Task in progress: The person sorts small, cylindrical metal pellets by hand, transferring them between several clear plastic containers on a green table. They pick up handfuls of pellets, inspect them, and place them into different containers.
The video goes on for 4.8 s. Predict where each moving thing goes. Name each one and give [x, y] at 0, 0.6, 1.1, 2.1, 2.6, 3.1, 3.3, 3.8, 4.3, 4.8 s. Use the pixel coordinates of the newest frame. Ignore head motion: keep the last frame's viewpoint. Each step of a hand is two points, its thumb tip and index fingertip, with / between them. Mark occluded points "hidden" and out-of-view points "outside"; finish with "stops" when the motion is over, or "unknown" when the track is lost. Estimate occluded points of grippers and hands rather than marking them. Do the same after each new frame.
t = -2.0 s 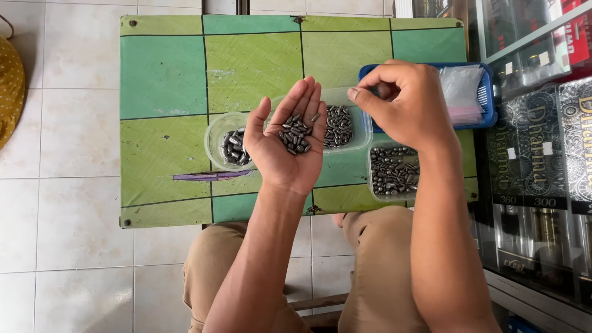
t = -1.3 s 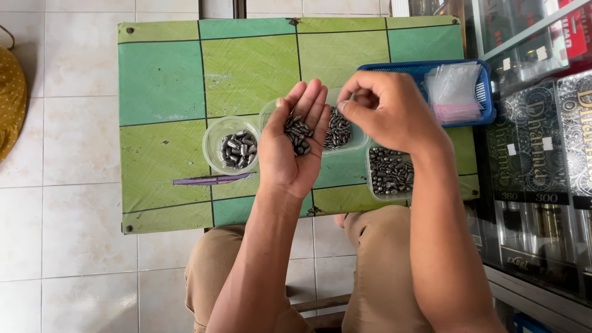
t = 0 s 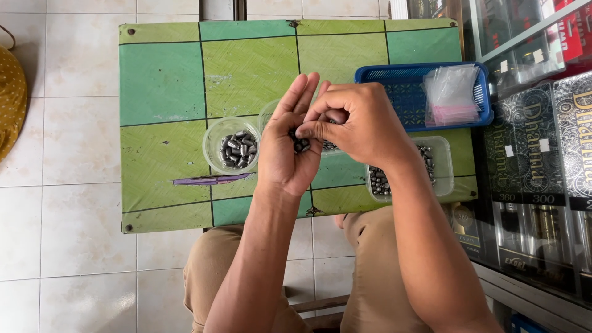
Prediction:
handful of metal pellets: [299, 141] [292, 135] [297, 137] [300, 135] [289, 133] [295, 135] [276, 137] [263, 139] [273, 138] [294, 134]
left hand: [307, 118]/[304, 80] [268, 98]/[298, 77] [304, 115]/[295, 76] [309, 115]/[301, 73] [277, 110]/[295, 74] [301, 120]/[294, 71] [281, 123]/[268, 73] [269, 125]/[254, 73] [258, 112]/[276, 77] [296, 114]/[287, 69]
right hand: [295, 129]/[304, 121] [308, 136]/[303, 108] [313, 120]/[314, 113] [331, 113]/[334, 105] [306, 137]/[303, 125] [342, 109]/[343, 105] [326, 118]/[326, 105] [274, 131]/[266, 117] [286, 130]/[275, 119] [338, 107]/[338, 100]

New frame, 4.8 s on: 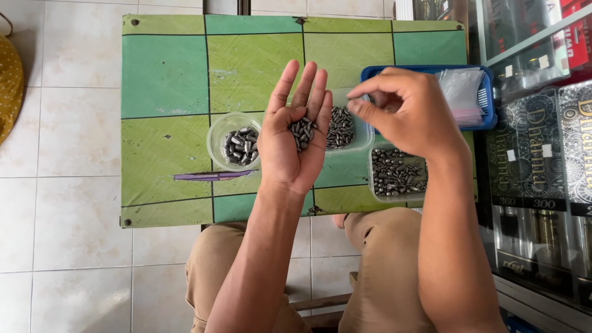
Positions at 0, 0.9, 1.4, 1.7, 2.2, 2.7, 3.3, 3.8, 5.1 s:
left hand: [305, 112]/[296, 66] [297, 107]/[310, 69] [282, 106]/[305, 72] [281, 106]/[306, 73] [282, 105]/[307, 73] [287, 104]/[314, 72] stops
right hand: [348, 106]/[347, 99] [331, 135]/[333, 128] [346, 110]/[345, 123] [368, 101]/[364, 103] [328, 129]/[321, 132] [335, 134]/[333, 124] [346, 120]/[352, 121] [324, 139]/[314, 120] [336, 118]/[326, 121]

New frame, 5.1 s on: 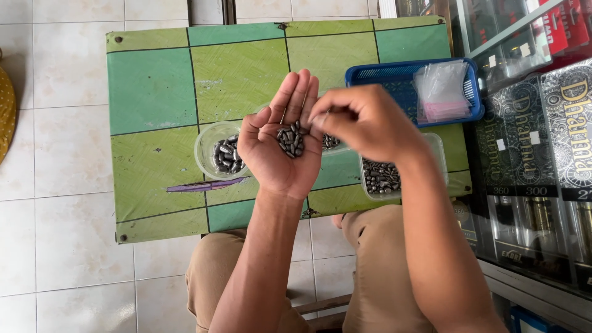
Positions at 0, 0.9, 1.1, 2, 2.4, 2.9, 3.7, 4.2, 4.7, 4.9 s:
left hand: [269, 111]/[296, 77] [271, 110]/[301, 77] [269, 111]/[298, 77] [264, 112]/[287, 75] [261, 112]/[288, 75] [265, 109]/[296, 74] [267, 109]/[298, 73] [270, 110]/[301, 74] [263, 111]/[293, 74] [255, 111]/[283, 74]
right hand: [317, 121]/[308, 125] [312, 126]/[313, 132] [357, 96]/[353, 111] [304, 132]/[304, 131] [369, 85]/[367, 90] [305, 134]/[290, 125] [308, 139]/[295, 117] [317, 128]/[317, 129] [322, 137]/[319, 128] [296, 152]/[289, 139]

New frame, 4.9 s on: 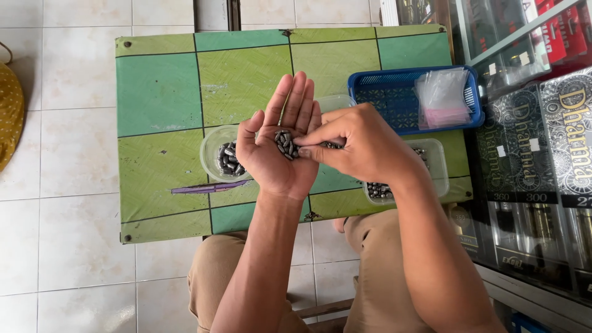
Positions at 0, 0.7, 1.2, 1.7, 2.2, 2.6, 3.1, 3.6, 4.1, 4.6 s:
handful of metal pellets: [287, 145] [237, 145] [238, 145] [251, 143] [280, 145] [291, 140] [302, 133] [296, 131] [299, 133] [304, 131]
left hand: [262, 115]/[290, 80] [196, 118]/[224, 77] [202, 118]/[227, 80] [214, 116]/[245, 79] [249, 116]/[279, 85] [264, 110]/[294, 81] [272, 99]/[306, 72] [263, 102]/[297, 72] [271, 102]/[306, 76] [271, 97]/[311, 68]
right hand: [301, 155]/[295, 142] [260, 153]/[261, 135] [260, 137]/[253, 132] [251, 145]/[245, 132] [304, 118]/[311, 113] [357, 89]/[360, 94] [337, 111]/[334, 99] [355, 109]/[350, 104] [314, 128]/[308, 128] [346, 106]/[338, 99]

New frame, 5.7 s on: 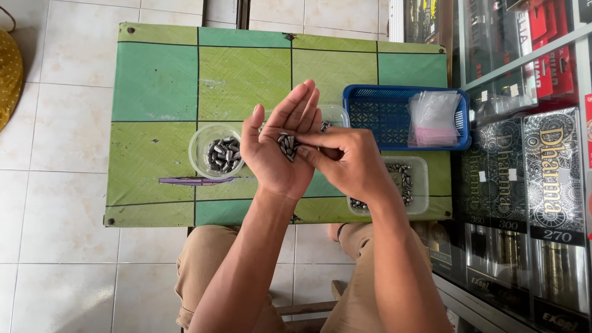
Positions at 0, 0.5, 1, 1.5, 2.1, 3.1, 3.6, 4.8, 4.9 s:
handful of metal pellets: [288, 146] [295, 149] [296, 148] [299, 150] [297, 149] [145, 168] [218, 159] [283, 157] [289, 156]
left hand: [257, 109]/[302, 87] [267, 110]/[310, 91] [265, 111]/[310, 89] [271, 112]/[314, 93] [267, 110]/[314, 90] [80, 139]/[131, 103] [169, 121]/[229, 95] [246, 115]/[300, 100] [253, 114]/[306, 100]
right hand: [296, 149]/[290, 135] [320, 143]/[315, 141] [311, 157]/[308, 147] [317, 150]/[314, 148] [304, 153]/[305, 139] [181, 165]/[184, 142] [219, 167]/[217, 154] [321, 146]/[321, 138] [345, 143]/[349, 134]

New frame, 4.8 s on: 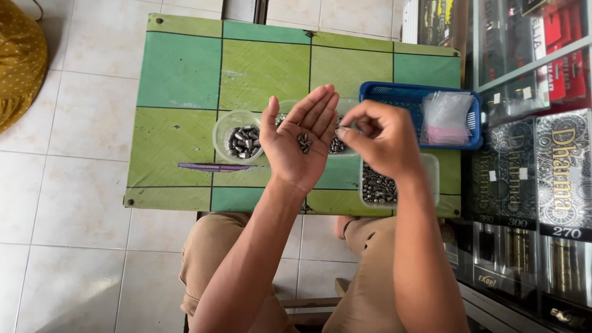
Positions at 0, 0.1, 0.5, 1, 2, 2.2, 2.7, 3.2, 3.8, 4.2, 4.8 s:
handful of metal pellets: [303, 142] [310, 142] [330, 145] [324, 140] [327, 139] [338, 143] [332, 143] [332, 144] [330, 143] [330, 145] [335, 144]
left hand: [272, 100]/[322, 89] [279, 100]/[328, 89] [301, 99]/[350, 87] [294, 97]/[342, 83] [294, 96]/[344, 81] [307, 95]/[360, 83] [302, 96]/[349, 83] [301, 96]/[349, 82] [297, 94]/[348, 80] [302, 96]/[353, 82] [306, 94]/[357, 85]
right hand: [341, 133]/[342, 125] [363, 132]/[367, 124] [338, 147]/[332, 132] [378, 138]/[377, 133] [382, 140]/[381, 131] [354, 145]/[345, 123] [362, 131]/[355, 127] [340, 142]/[334, 131] [353, 140]/[353, 129] [335, 150]/[333, 142] [343, 143]/[337, 121]

